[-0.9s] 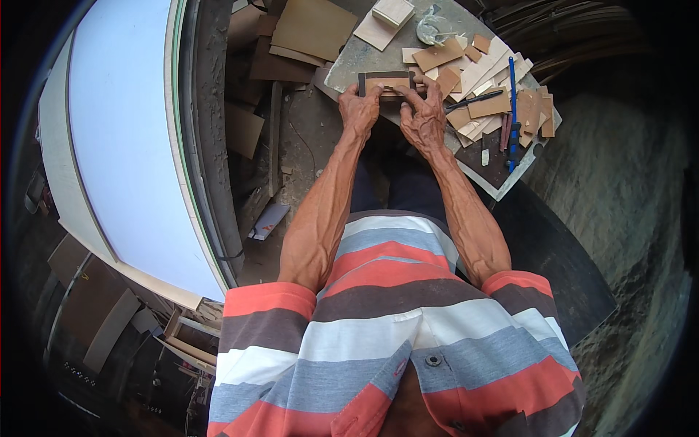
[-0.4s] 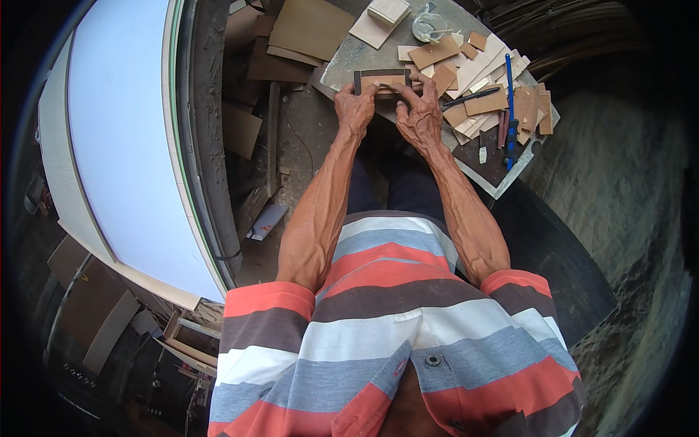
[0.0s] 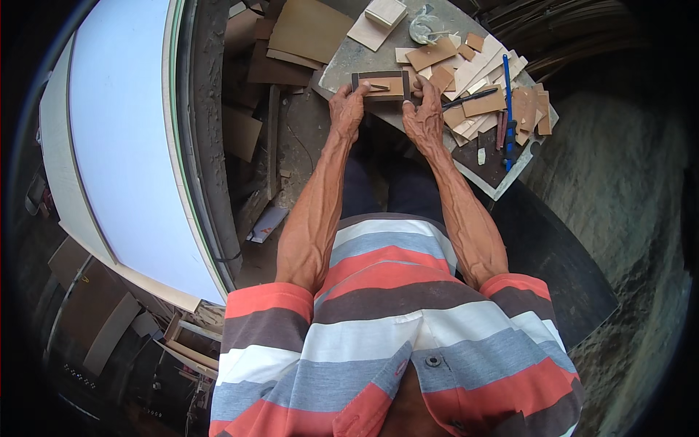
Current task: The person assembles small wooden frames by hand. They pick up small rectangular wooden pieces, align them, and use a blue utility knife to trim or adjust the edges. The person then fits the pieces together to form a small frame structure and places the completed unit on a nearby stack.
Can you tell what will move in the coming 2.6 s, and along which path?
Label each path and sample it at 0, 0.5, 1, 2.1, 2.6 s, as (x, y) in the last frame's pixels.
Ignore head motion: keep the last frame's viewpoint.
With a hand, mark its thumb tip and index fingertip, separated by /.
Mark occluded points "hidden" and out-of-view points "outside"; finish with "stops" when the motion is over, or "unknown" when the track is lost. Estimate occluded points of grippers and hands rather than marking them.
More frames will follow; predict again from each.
small wooden frame with dark edges: (380, 85) (379, 92) (214, 157) (157, 198) (156, 201)
left hand: (368, 86)/(360, 86) (356, 93)/(362, 92) (207, 181)/(213, 167) (158, 218)/(167, 209) (255, 178)/(261, 176)
right hand: (409, 104)/(417, 76) (410, 107)/(418, 78) (441, 138)/(439, 120) (451, 174)/(453, 160) (462, 184)/(460, 178)

